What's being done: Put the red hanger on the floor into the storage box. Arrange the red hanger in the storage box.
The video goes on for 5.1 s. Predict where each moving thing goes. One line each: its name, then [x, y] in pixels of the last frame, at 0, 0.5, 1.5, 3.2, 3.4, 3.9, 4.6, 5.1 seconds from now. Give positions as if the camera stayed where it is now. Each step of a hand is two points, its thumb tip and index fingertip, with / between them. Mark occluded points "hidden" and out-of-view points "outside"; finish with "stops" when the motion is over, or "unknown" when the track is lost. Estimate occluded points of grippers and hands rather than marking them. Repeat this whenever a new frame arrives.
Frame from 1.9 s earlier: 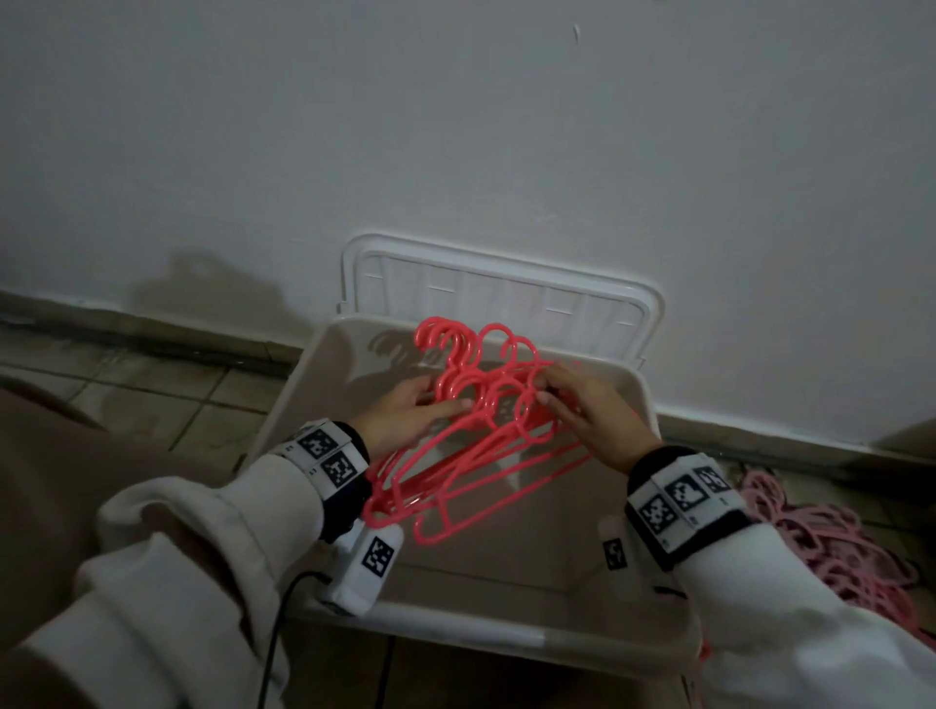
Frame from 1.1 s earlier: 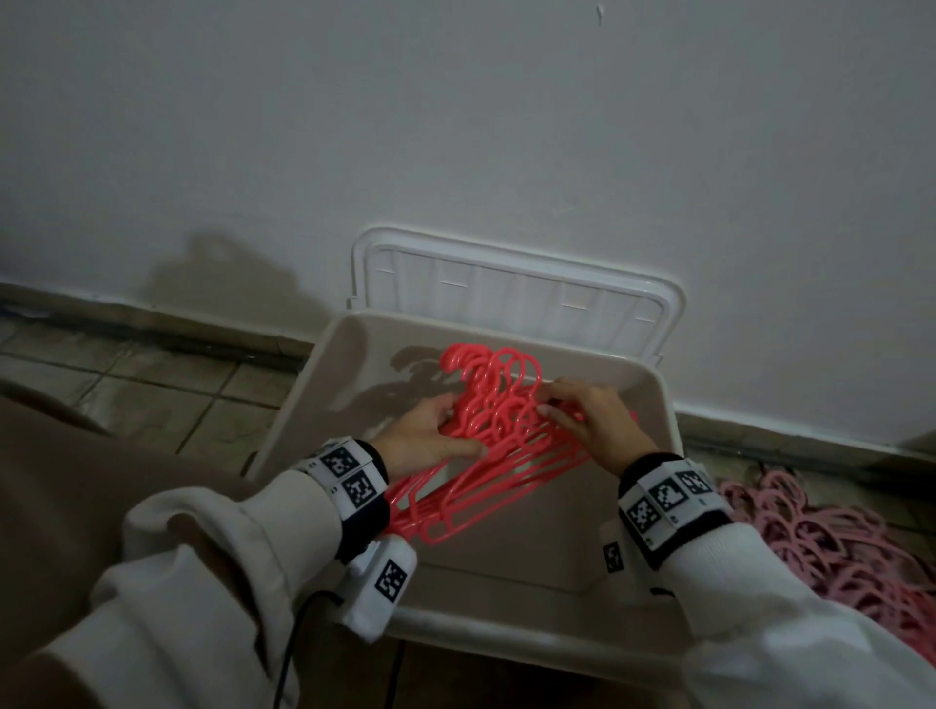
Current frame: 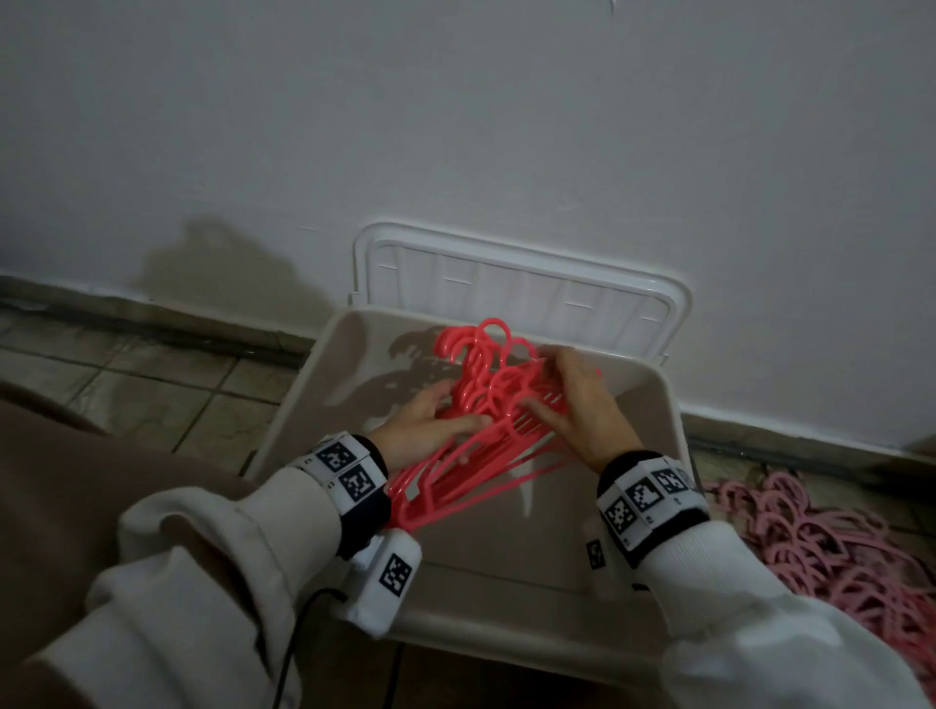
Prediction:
stack of red hangers: [486, 427] [496, 446] [504, 487] [587, 513] stops
left hand: [488, 419]/[489, 391] [508, 471]/[505, 436] [487, 454]/[486, 453] [586, 399]/[611, 409] [699, 397]/[747, 414] [907, 672]/[915, 690] outside/[734, 663] outside/[696, 692]
right hand: [517, 393]/[530, 360] [524, 402]/[513, 387] [514, 496]/[519, 511] [661, 428]/[658, 428] [760, 453]/[750, 448] outside outside outside

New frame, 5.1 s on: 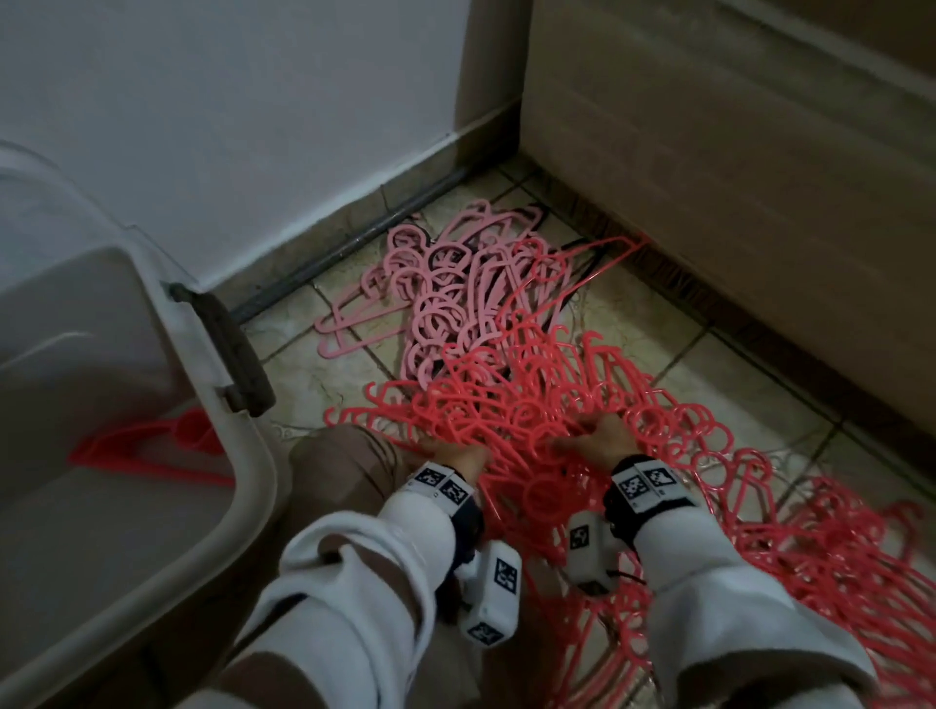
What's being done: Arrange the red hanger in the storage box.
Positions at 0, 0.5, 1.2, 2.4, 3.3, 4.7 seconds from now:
tangled bunch of red hangers: [519, 417] [511, 399] [521, 347] outside hidden outside
left hand: [499, 455]/[438, 449] [523, 434]/[494, 438] [537, 364]/[517, 362] [568, 114]/[623, 90] unknown
right hand: [546, 444]/[558, 431] [560, 420]/[550, 426] [597, 329]/[602, 349] [693, 10]/[670, 55] unknown

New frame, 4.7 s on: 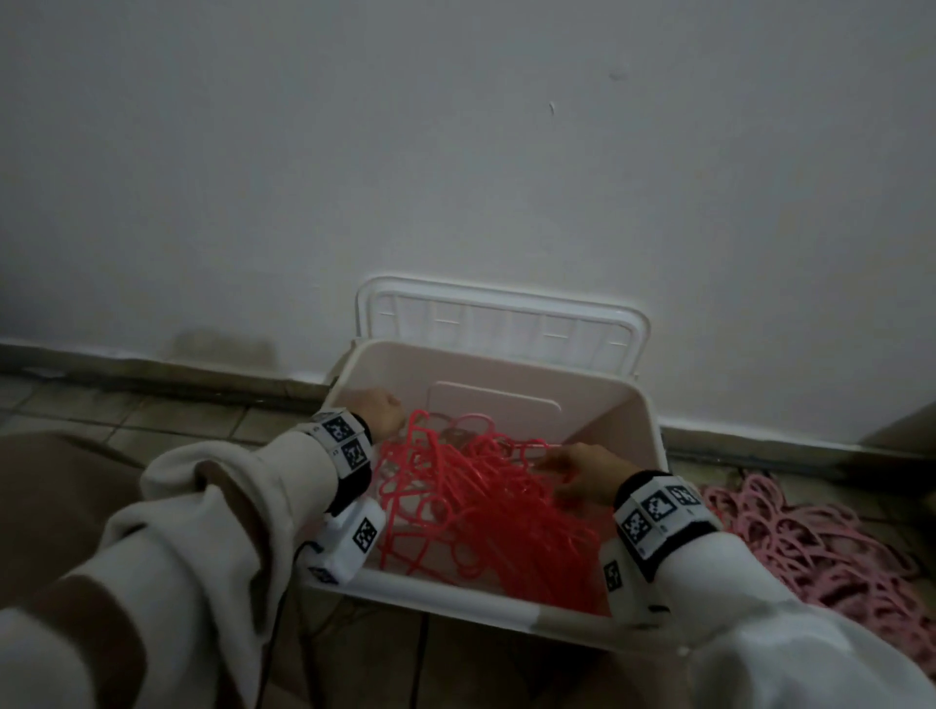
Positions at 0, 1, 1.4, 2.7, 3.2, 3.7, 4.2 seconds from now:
pink hanger: hidden [484, 431] [494, 410] [532, 392] [551, 395] [489, 386] [479, 407]
left hand: [405, 414]/[399, 415] [469, 385]/[469, 395] [469, 359]/[474, 363] [447, 457]/[443, 457] [433, 444]/[435, 446] [429, 456]/[406, 472] [427, 462]/[412, 478]
right hand: [552, 493]/[534, 463] [500, 443]/[497, 441] [505, 420]/[504, 399] [537, 369]/[534, 370] [558, 381]/[554, 373] [504, 380]/[495, 375] [478, 393]/[470, 387]

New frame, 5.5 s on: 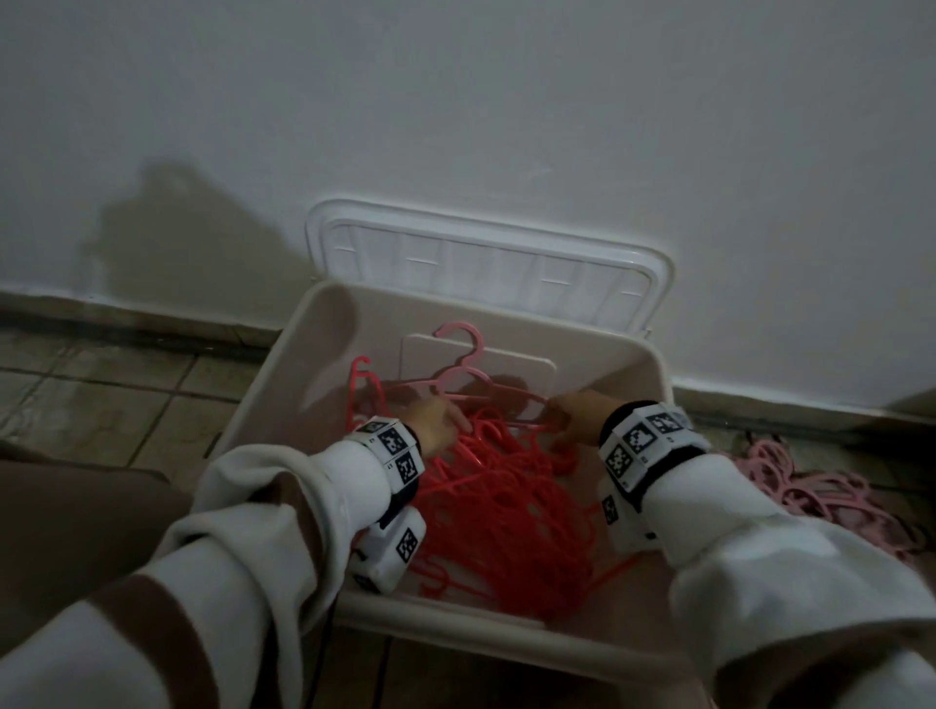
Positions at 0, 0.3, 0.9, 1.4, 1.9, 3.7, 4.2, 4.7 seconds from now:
red hanger: hidden hidden hidden hidden hidden [758, 409] [856, 514] [878, 583]
small bunch of red hangers: hidden [510, 438] [515, 445] [507, 443] [470, 439] [499, 451] [514, 456] [516, 463]
left hand: [449, 434]/[465, 431] [417, 456]/[414, 445] [437, 426]/[442, 413] [467, 426]/[460, 432] [429, 390]/[428, 417] [461, 404]/[467, 425] [477, 412]/[482, 430] [474, 427]/[488, 442]
right hand: [548, 439]/[541, 417] [543, 399]/[534, 401] [540, 409]/[542, 418] [543, 394]/[541, 408] [565, 522]/[559, 494] [779, 436]/[772, 425] [833, 553]/[832, 541] [825, 570]/[802, 543]

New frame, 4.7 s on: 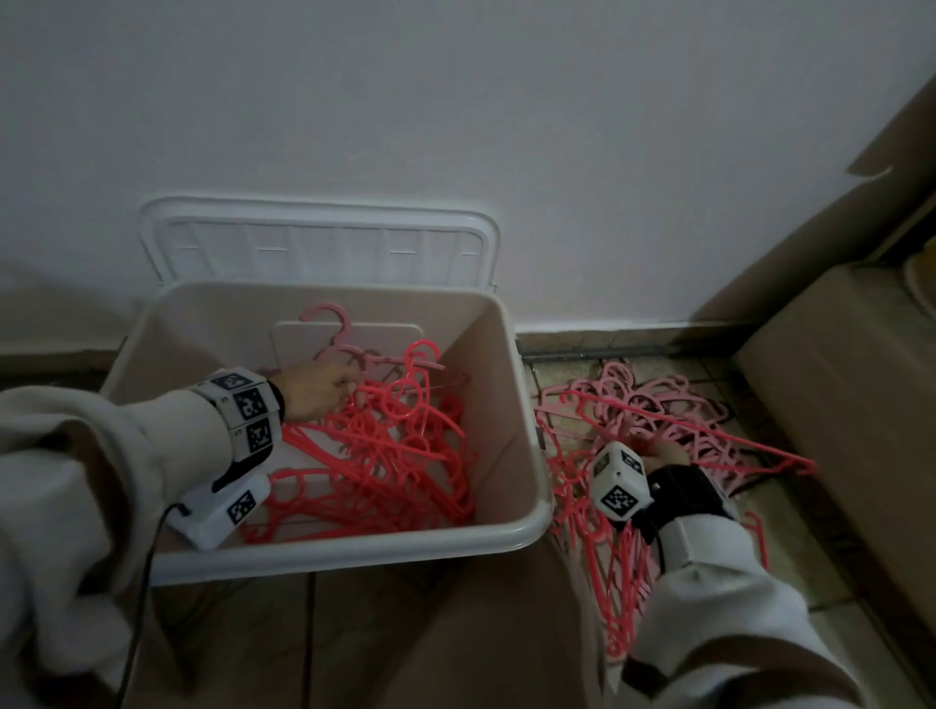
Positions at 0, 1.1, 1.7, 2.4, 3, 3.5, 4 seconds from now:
small bunch of red hangers: [392, 412] [285, 393] [258, 340] [218, 311] [235, 298] [214, 298] [256, 339]
red hanger: hidden hidden [397, 363] [371, 324] [404, 339] [382, 322] [280, 328]
left hand: [347, 388]/[364, 400] [255, 376]/[252, 392] [235, 317]/[186, 356] [192, 285]/[128, 336] [199, 281]/[192, 309] [188, 293]/[199, 302] [275, 353]/[279, 342]
right hand: [640, 437]/[626, 423] [328, 372]/[323, 366] [411, 401]/[411, 371] [363, 321]/[375, 308] [404, 285]/[404, 300] [396, 310]/[382, 304] [266, 323]/[270, 318]

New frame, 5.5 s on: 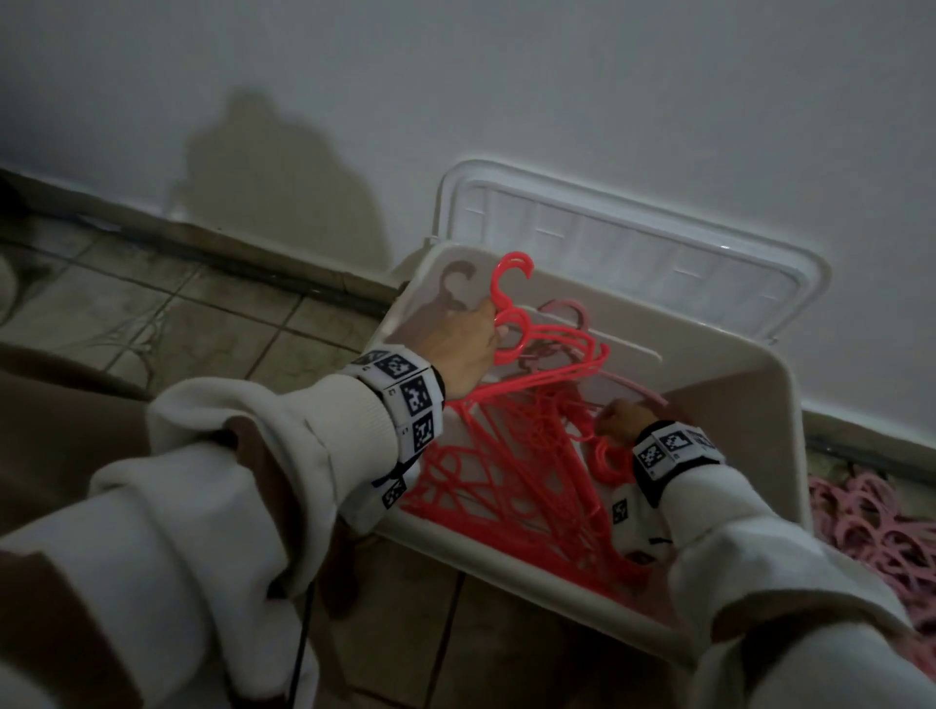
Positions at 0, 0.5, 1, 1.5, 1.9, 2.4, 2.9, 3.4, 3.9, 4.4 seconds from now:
small bunch of red hangers: [512, 354] [527, 343] [522, 334] [530, 342] [550, 368] [517, 358] [525, 346] [503, 323] [499, 340] [508, 347]
red hanger: hidden hidden [596, 452] [622, 405] [565, 376] hidden hidden hidden hidden hidden
red hanger: hidden hidden hidden hidden hidden hidden hidden [569, 432] [660, 443] hidden
left hand: [500, 324]/[496, 316] [514, 313]/[511, 310] [528, 301]/[514, 300] [524, 326]/[522, 329] [560, 325]/[559, 326] [513, 320]/[506, 339] [509, 314]/[511, 326] [511, 293]/[495, 317] [500, 308]/[489, 329] [502, 317]/[491, 344]
right hand: [588, 425]/[594, 429] [551, 422]/[544, 412] [628, 441]/[619, 451] [660, 384]/[645, 387] [601, 357]/[608, 347] [573, 448]/[569, 445] [534, 455]/[535, 449] [597, 419]/[598, 433] [653, 417]/[657, 417] [646, 440]/[653, 433]

